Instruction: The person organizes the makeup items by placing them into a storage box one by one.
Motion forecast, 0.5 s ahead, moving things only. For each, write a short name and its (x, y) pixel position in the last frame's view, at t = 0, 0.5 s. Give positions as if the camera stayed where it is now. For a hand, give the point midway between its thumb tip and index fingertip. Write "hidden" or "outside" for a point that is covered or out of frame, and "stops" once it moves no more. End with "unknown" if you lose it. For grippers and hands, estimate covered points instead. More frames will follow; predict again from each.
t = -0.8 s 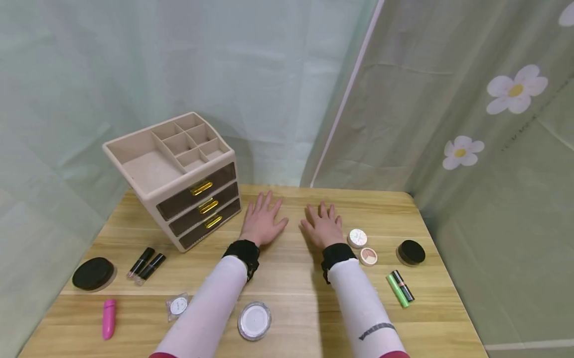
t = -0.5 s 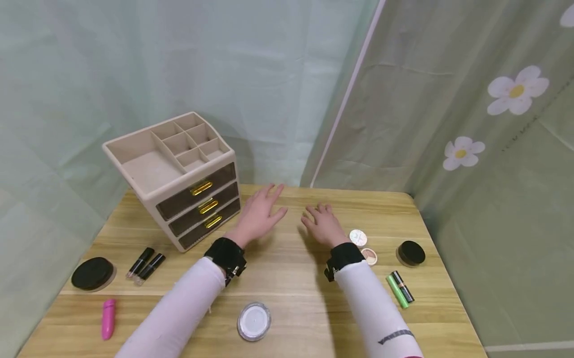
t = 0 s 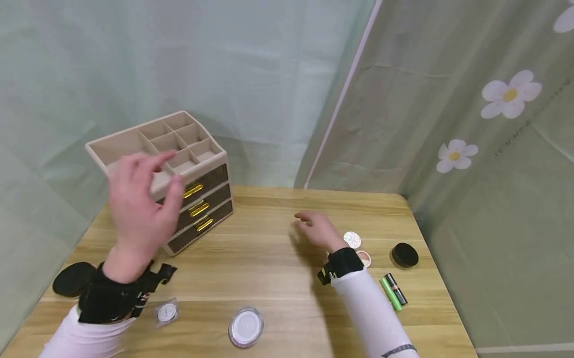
left hand: (164, 162) (102, 174)

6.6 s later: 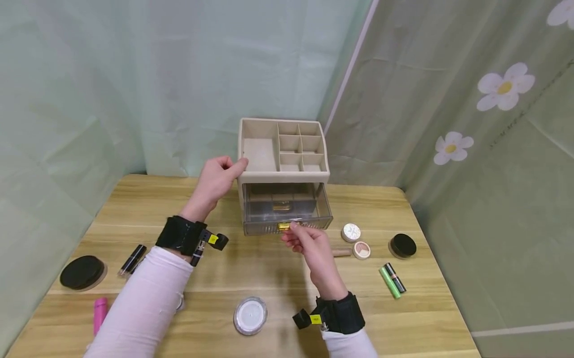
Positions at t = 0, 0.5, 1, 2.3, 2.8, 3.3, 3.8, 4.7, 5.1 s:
black lipstick with copper band: (396, 277) (396, 277) (396, 277) (396, 277) (396, 277) (396, 276) (398, 273) (395, 258) (379, 239)
right hand: (278, 230) (288, 230) (292, 234) (353, 237) (383, 263) (385, 269) (386, 271) (385, 252) (367, 231)

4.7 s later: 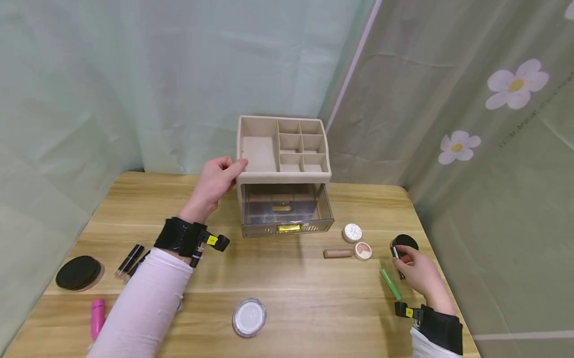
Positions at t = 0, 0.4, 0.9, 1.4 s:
black lipstick with copper band: (398, 263) (383, 244) (359, 220) (343, 208)
right hand: (387, 254) (370, 233) (346, 208) (330, 196)

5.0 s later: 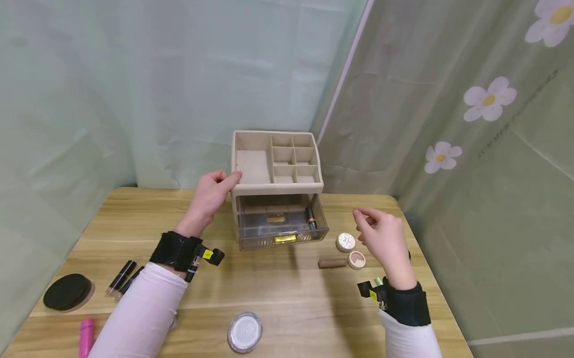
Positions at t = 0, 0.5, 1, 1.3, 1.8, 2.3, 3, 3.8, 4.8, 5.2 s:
green lip balm tube: hidden (385, 291) (385, 291) (385, 292) (385, 292) (385, 291) (381, 289) (381, 288) (371, 282) (367, 281)
right hand: (345, 213) (368, 241) (381, 278) (373, 290) (373, 291) (372, 287) (368, 282) (367, 281) (357, 274) (353, 271)

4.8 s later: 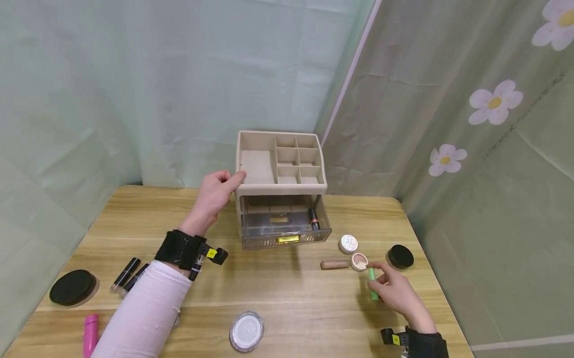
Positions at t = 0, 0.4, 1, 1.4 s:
green lip balm tube: (373, 283) (369, 282) (361, 250) (350, 237)
right hand: (359, 275) (355, 272) (349, 240) (337, 226)

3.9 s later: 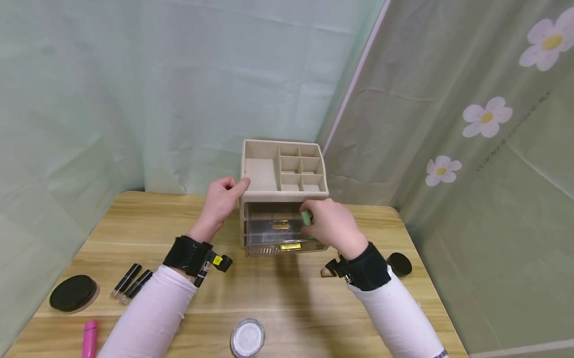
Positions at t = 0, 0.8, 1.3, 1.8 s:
right hand: (292, 221) (292, 228) (283, 225) (278, 230)

